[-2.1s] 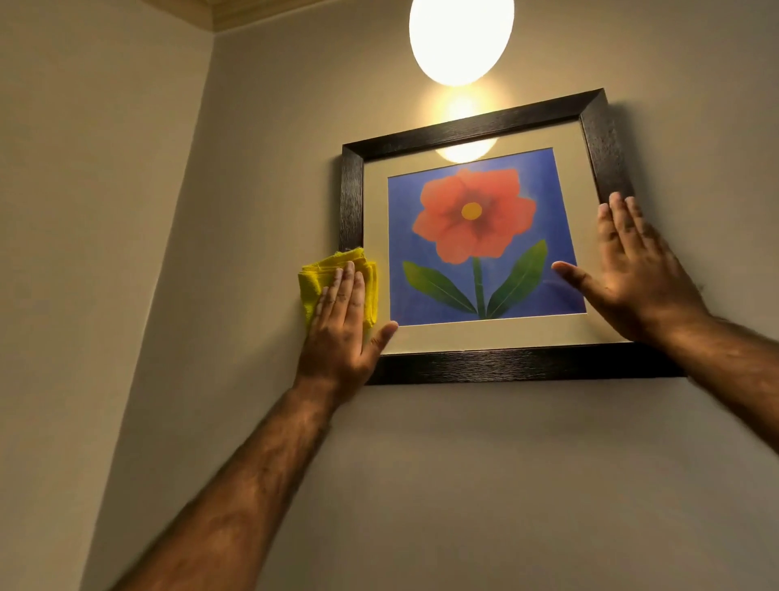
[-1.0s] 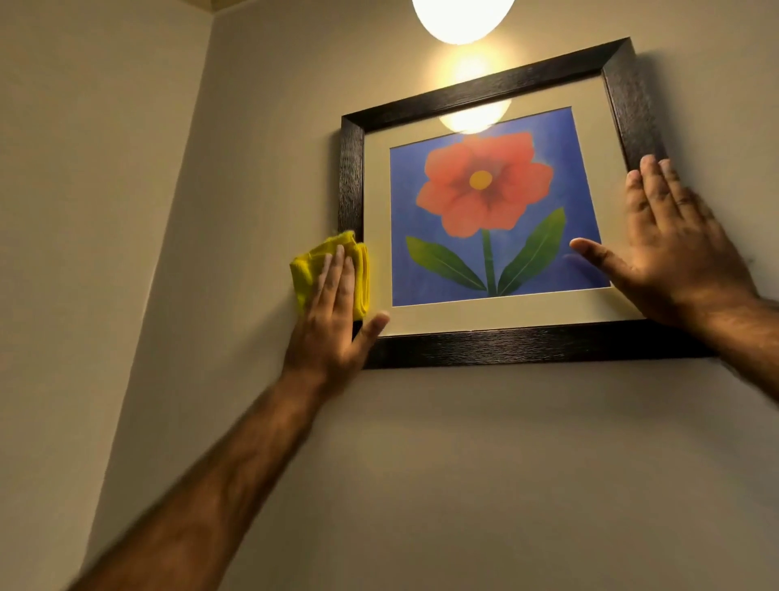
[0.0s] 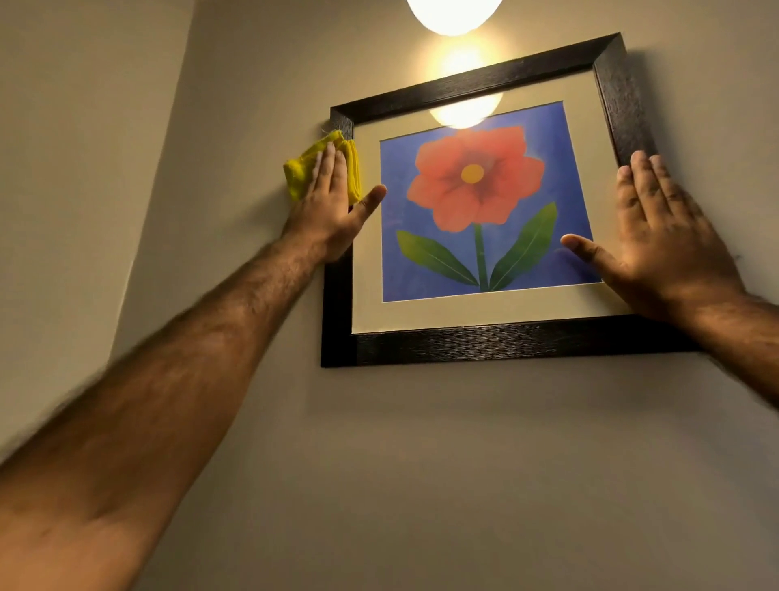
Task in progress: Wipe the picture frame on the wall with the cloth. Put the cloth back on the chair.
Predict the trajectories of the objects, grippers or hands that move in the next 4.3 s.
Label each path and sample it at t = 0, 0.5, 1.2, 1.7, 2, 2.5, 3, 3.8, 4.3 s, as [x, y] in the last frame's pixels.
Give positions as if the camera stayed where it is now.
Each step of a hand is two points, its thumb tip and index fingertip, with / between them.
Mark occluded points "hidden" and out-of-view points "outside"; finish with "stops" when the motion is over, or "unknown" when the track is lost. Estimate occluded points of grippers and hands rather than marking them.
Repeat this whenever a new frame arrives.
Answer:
folded yellow cloth: [323, 169] [321, 276] [318, 281] [321, 283] [315, 280] [248, 322] outside hidden hidden
left hand: [377, 198]/[335, 160] [339, 276]/[332, 252] [324, 267]/[296, 280] [328, 268]/[302, 268] [321, 264]/[296, 263] [230, 306]/[228, 306] outside unknown
right hand: [572, 234]/[637, 164] [573, 233]/[639, 165] [576, 234]/[635, 167] [507, 246]/[548, 171] [323, 295]/[360, 282] [282, 322]/[291, 329] outside unknown

